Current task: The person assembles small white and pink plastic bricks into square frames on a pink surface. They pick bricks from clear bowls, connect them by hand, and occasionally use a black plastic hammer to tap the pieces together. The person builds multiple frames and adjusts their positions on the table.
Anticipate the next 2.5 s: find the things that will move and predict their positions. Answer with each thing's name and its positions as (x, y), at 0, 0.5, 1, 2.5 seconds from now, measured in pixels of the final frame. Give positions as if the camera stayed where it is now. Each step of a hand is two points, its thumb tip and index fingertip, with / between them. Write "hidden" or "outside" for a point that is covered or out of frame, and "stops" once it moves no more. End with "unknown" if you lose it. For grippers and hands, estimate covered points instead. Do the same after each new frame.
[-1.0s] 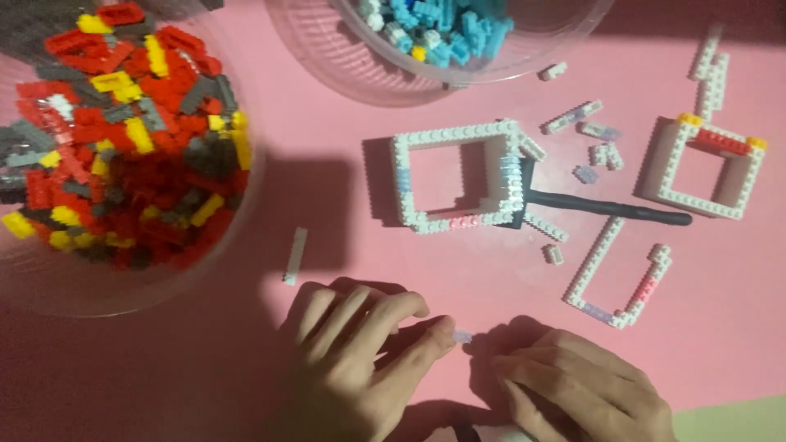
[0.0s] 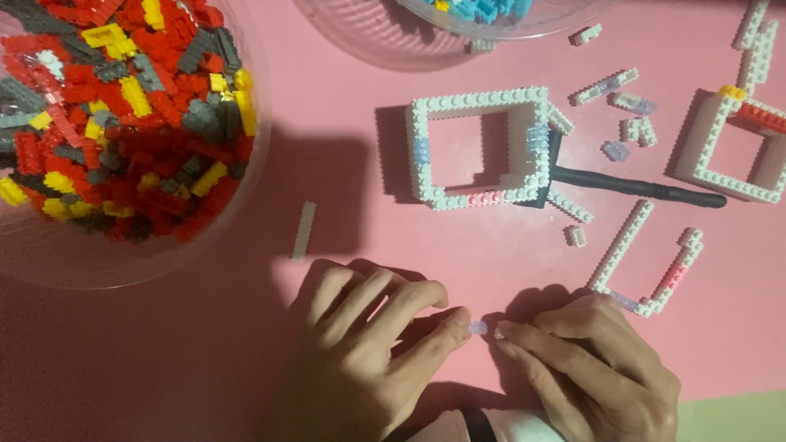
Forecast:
right hand: (499, 348)/(502, 325) (481, 338)/(494, 319) (493, 340)/(492, 318) (493, 334)/(509, 320)

